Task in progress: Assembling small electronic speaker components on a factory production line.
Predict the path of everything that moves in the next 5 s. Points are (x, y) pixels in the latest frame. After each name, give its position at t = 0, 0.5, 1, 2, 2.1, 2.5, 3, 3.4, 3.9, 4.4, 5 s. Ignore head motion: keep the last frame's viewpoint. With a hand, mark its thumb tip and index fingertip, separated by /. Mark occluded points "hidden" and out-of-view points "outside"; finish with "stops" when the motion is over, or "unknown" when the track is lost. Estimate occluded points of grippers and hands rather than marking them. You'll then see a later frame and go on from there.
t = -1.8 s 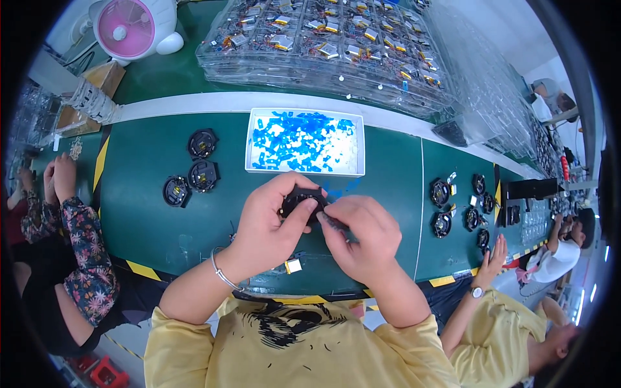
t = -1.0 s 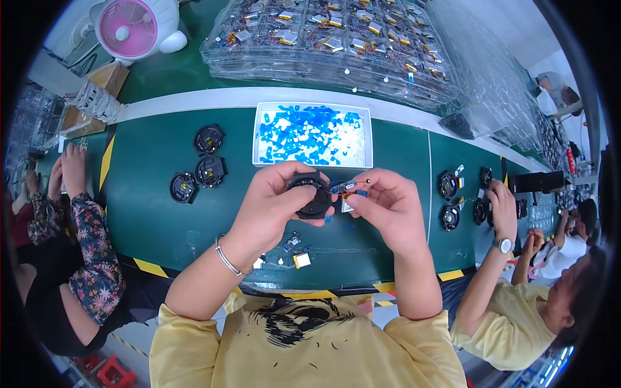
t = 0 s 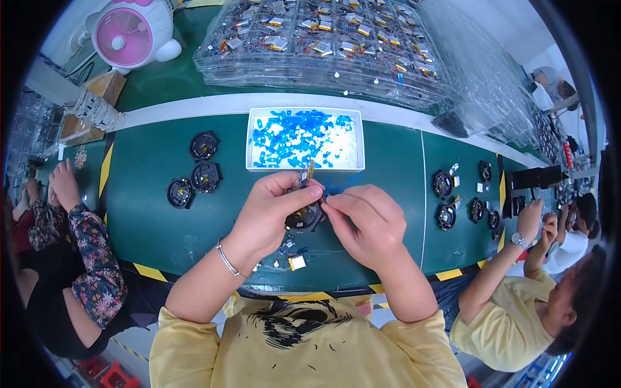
round black plastic speaker housing: (304, 211) (307, 210) (303, 215) (306, 206) (314, 202) (318, 212) (317, 212) (319, 205) (379, 192) (430, 180) (430, 180)
small circuit board with wired battery: (307, 177) (309, 170) (311, 176) (320, 170) (322, 168) (341, 187) (334, 188) (336, 184) (395, 191) (438, 198) (438, 198)
small circuit board with wired battery: (293, 256) (293, 256) (293, 256) (293, 256) (293, 256) (293, 256) (293, 256) (293, 256) (287, 257) (289, 235) (329, 215)
left hand: (312, 186)/(319, 186) (316, 178)/(323, 184) (319, 190)/(323, 193) (314, 198)/(323, 186) (311, 203)/(324, 176) (316, 216)/(325, 193) (318, 206)/(317, 192) (319, 196)/(321, 189) (278, 245)/(282, 235) (265, 247)/(274, 243) (326, 219)/(323, 204)
right hand: (332, 202)/(336, 200) (335, 201)/(337, 193) (341, 203)/(342, 196) (339, 198)/(343, 190) (342, 197)/(347, 188) (332, 205)/(336, 202) (331, 203)/(352, 177) (345, 181)/(342, 173) (387, 174)/(393, 159) (365, 184)/(367, 172) (337, 200)/(330, 195)

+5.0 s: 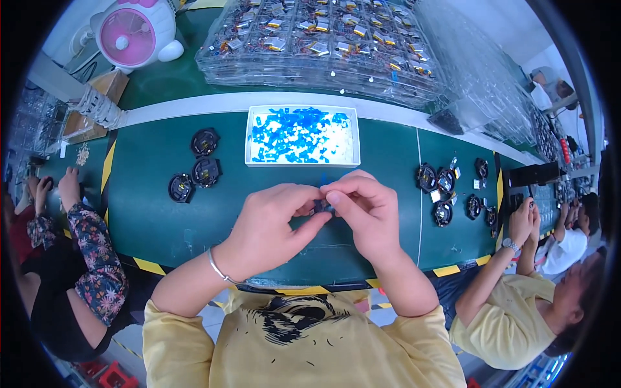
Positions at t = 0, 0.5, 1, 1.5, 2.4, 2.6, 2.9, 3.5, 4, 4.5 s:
round black plastic speaker housing: (205, 142) (205, 142) (205, 142) (205, 142) (311, 193) (317, 195) (310, 197) (311, 203) (312, 206) (298, 199)
small circuit board with wired battery: (324, 207) (323, 204) (315, 195) (326, 179) (348, 208) (347, 204) (341, 208) (350, 206) (347, 206) (335, 208)
left hand: (322, 212)/(319, 198) (315, 208)/(322, 199) (310, 201)/(315, 193) (274, 172)/(273, 154) (303, 187)/(318, 170) (303, 191)/(321, 169) (314, 201)/(324, 173) (311, 203)/(324, 186) (307, 207)/(319, 187) (310, 191)/(312, 190)
right hand: (333, 193)/(326, 189) (331, 191)/(325, 182) (347, 164)/(346, 154) (341, 185)/(342, 176) (333, 206)/(339, 199) (335, 201)/(341, 195) (330, 201)/(337, 196) (335, 208)/(343, 202) (331, 206)/(340, 201) (320, 209)/(328, 202)

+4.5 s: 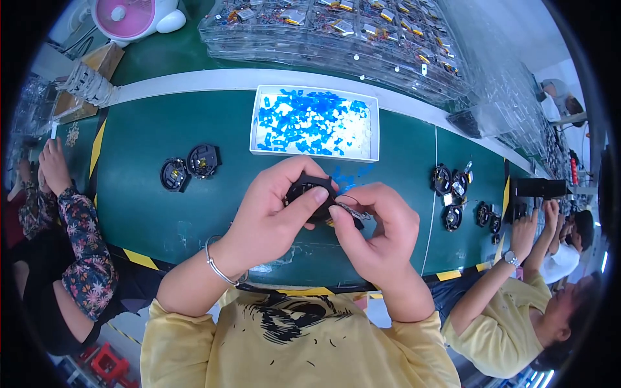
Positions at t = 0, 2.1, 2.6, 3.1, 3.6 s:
round black plastic speaker housing: (310, 198) (310, 190) (321, 194) stops
small circuit board with wired battery: (356, 215) (350, 198) (368, 216) (368, 211) (365, 211)
left hand: (324, 190)/(327, 188) (321, 179)/(326, 177) (314, 197)/(332, 176) (319, 202)/(340, 174) (325, 205)/(341, 175)
right hand: (334, 210)/(345, 204) (332, 199)/(343, 190) (346, 210)/(356, 205) (346, 205)/(356, 200) (341, 203)/(352, 196)

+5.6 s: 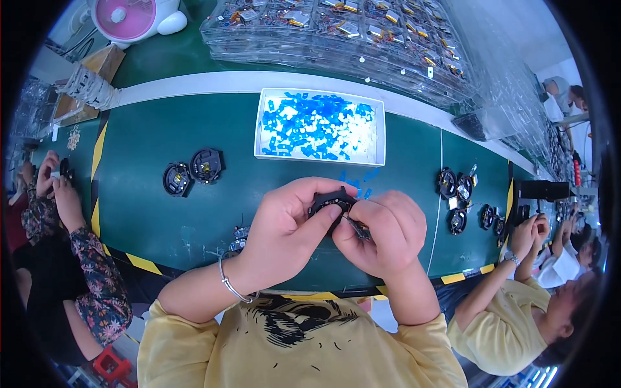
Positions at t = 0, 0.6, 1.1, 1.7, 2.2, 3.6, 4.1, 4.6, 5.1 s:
round black plastic speaker housing: (332, 209) (332, 208) (323, 211) (320, 210) (320, 210) (340, 211) (352, 232) (352, 233) (345, 219)
small circuit board with wired battery: (358, 228) (366, 229) (355, 228) (365, 215) (364, 215) (381, 209) (396, 229) (395, 232) (387, 221)
left hand: (333, 212)/(351, 190) (331, 213)/(347, 187) (331, 203)/(341, 192) (323, 209)/(337, 192) (321, 207)/(335, 192) (334, 218)/(358, 181) (345, 236)/(365, 202) (344, 239)/(363, 203) (341, 227)/(355, 190)
right hand: (345, 209)/(356, 212) (344, 210)/(356, 212) (348, 215)/(354, 212) (346, 215)/(355, 208) (347, 216)/(354, 208) (345, 218)/(345, 200) (352, 238)/(349, 219) (354, 238)/(347, 221) (352, 226)/(344, 211)

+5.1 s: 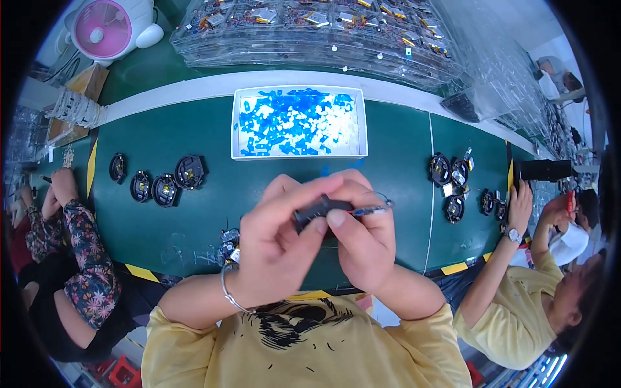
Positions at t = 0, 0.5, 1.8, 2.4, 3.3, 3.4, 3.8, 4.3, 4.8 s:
round black plastic speaker housing: (321, 212) (313, 210) (315, 215) (313, 212) (316, 217) (315, 218) (316, 218) (312, 227) (312, 228)
small circuit board with wired battery: (368, 210) (357, 204) (360, 211) (349, 234) (349, 247) (352, 247) (351, 249) (353, 254) (356, 259)
left hand: (319, 222)/(330, 180) (310, 216)/(326, 168) (307, 212)/(326, 175) (312, 215)/(326, 179) (309, 218)/(329, 189) (308, 219)/(330, 191) (313, 219)/(332, 188) (308, 231)/(331, 201) (304, 232)/(328, 205)
right hand: (329, 219)/(318, 203) (320, 223)/(315, 193) (320, 223)/(322, 199) (334, 211)/(341, 212) (337, 221)/(339, 221) (336, 223)/(341, 223) (340, 221)/(341, 221) (330, 247)/(323, 242) (329, 250)/(322, 243)

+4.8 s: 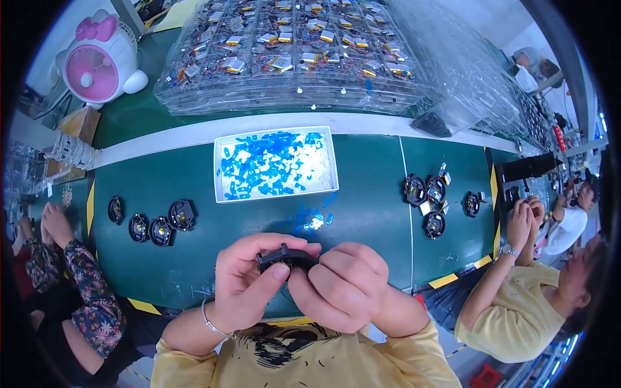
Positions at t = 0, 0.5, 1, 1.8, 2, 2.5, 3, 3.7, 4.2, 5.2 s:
round black plastic speaker housing: (286, 262) (289, 260) (294, 252) (294, 247) (296, 247) (292, 248) (275, 239) (280, 245) (277, 237) (275, 253)
small circuit board with wired battery: (329, 286) (332, 290) (331, 270) (335, 255) (334, 252) (330, 254) (312, 249) (319, 243) (304, 233) (275, 218)
left hand: (280, 266)/(299, 241) (286, 263)/(302, 234) (284, 254)/(300, 227) (289, 250)/(302, 227) (290, 252)/(302, 229) (295, 253)/(301, 228) (285, 234)/(289, 224) (286, 243)/(290, 229) (279, 235)/(278, 221) (286, 237)/(287, 227)
right hand: (306, 279)/(296, 274) (311, 268)/(311, 272) (312, 261)/(314, 257) (318, 255)/(322, 248) (318, 252)/(321, 244) (313, 252)/(317, 245) (297, 248)/(303, 230) (300, 252)/(301, 233) (306, 252)/(304, 229) (316, 226)/(314, 226)

